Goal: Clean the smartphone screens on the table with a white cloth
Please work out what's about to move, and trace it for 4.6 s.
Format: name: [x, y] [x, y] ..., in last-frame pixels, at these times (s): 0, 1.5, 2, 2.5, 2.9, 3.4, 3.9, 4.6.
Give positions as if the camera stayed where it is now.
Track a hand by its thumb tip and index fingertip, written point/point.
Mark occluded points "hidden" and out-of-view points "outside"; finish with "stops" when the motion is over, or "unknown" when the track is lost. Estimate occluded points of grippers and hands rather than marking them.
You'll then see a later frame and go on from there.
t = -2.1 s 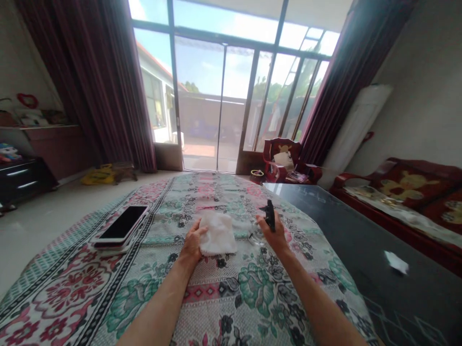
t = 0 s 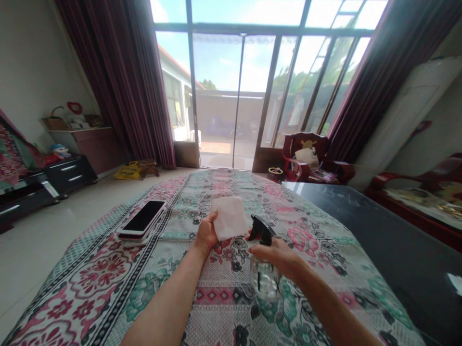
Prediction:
white cloth: [230, 217] [227, 214] [228, 214] [228, 215] [235, 219] [235, 227] [235, 226] [236, 223]
clear spray bottle with black trigger: [263, 266] [309, 232] [315, 235] [322, 239] stops
right hand: [253, 248]/[246, 239] [301, 218]/[311, 206] unknown

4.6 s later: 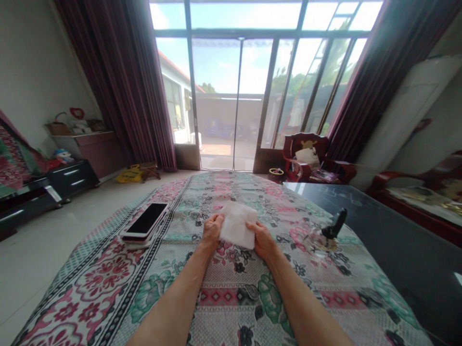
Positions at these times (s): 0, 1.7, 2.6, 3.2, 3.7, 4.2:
white cloth: [238, 224] [241, 227] [236, 222] [233, 222] [235, 223] [236, 214]
right hand: [245, 224]/[245, 218] [242, 221]/[240, 221] [239, 222]/[236, 222] [239, 224]/[236, 223] [241, 226]/[237, 226] [250, 219]/[243, 215]

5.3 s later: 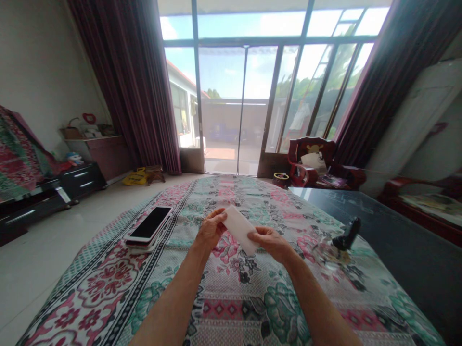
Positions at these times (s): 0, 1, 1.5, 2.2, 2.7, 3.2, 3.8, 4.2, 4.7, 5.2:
white cloth: [240, 229] [262, 256] [265, 252] stops
white smartphone: [149, 223] [149, 223] [141, 226] [149, 223] [151, 222] [170, 226] [220, 254] [221, 256] [221, 259] [218, 260]
right hand: [248, 235]/[243, 235] [258, 241]/[253, 242] [234, 232]/[229, 228] [158, 229]/[160, 219] [157, 229]/[161, 218] [176, 240]/[182, 225] [228, 277]/[227, 251] [229, 274]/[228, 251] [229, 273]/[226, 255] [233, 270]/[229, 252]

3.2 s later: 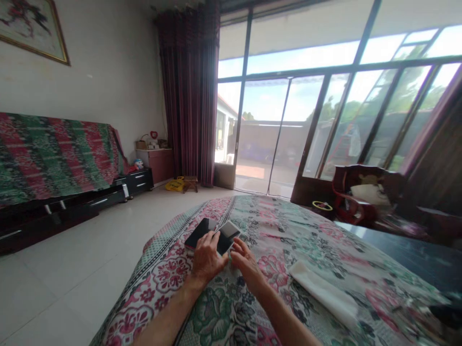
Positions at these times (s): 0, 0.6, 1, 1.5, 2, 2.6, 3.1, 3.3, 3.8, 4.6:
white cloth: [323, 292] [323, 292] [323, 292] [323, 292] [323, 292] [323, 292] [323, 292] [323, 292] [307, 278] [303, 278]
white smartphone: [225, 237] [273, 280] [272, 281] [272, 284] [272, 284] [271, 288] [271, 289] [273, 286] [284, 281] [286, 287]
left hand: [224, 251]/[219, 232] [270, 297]/[259, 271] [264, 297]/[257, 273] [265, 296]/[259, 273] [270, 301]/[262, 275] [265, 312]/[259, 280] [266, 315]/[260, 280] [269, 310]/[261, 274] [295, 311]/[276, 265] [294, 318]/[279, 270]
right hand: [232, 253]/[233, 239] [285, 309]/[280, 279] [283, 306]/[280, 280] [283, 305]/[278, 284] [288, 303]/[280, 281] [291, 306]/[281, 289] [287, 307]/[278, 291] [289, 305]/[279, 289] [317, 275]/[311, 264] [301, 286]/[299, 270]

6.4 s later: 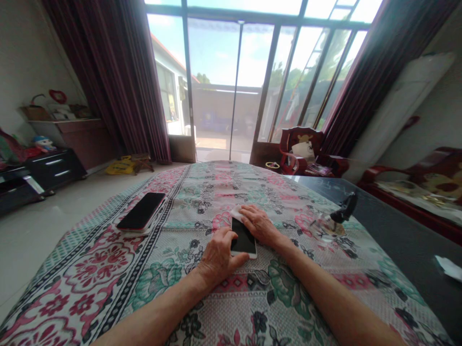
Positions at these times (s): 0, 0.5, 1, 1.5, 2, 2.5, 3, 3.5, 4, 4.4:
white cloth: [240, 213] [232, 218] [233, 215] [245, 211] [250, 212] [248, 212] [244, 214] [237, 215] [231, 222] [235, 220]
white smartphone: [244, 237] [243, 239] [246, 240] [248, 235] [248, 235] [249, 234] [249, 235] [245, 228] [245, 223] [244, 224]
left hand: [246, 253]/[239, 241] [247, 252]/[239, 243] [250, 255]/[240, 247] [247, 259]/[246, 256] [249, 258]/[246, 263] [249, 260]/[246, 263] [248, 259]/[245, 262] [237, 243]/[237, 249] [234, 242]/[235, 249] [236, 241]/[234, 243]
right hand: [242, 218]/[235, 212] [237, 222]/[228, 216] [238, 220]/[232, 215] [247, 217]/[242, 213] [251, 216]/[247, 216] [249, 218]/[246, 216] [247, 219]/[243, 217] [241, 222]/[236, 220] [236, 227]/[231, 228] [240, 226]/[234, 225]

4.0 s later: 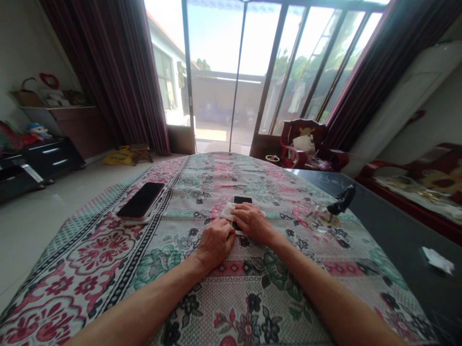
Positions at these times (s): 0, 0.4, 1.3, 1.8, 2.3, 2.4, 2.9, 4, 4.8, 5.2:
white cloth: [230, 212] [233, 210] [249, 214] [253, 215] [255, 217] [248, 220] [244, 217] [237, 197] [232, 202] [239, 199]
left hand: [232, 231]/[233, 238] [234, 230]/[232, 232] [234, 232]/[236, 234] [237, 235]/[243, 235] [236, 236]/[245, 236] [237, 237]/[244, 236] [227, 209]/[233, 205] [229, 197]/[234, 198] stops
right hand: [234, 218]/[230, 218] [238, 216]/[232, 215] [254, 222]/[248, 218] [258, 221]/[253, 218] [257, 224]/[254, 223] [253, 227]/[249, 225] [251, 227]/[245, 222] [241, 201]/[240, 201] [234, 204]/[235, 209] [240, 200]/[240, 204]

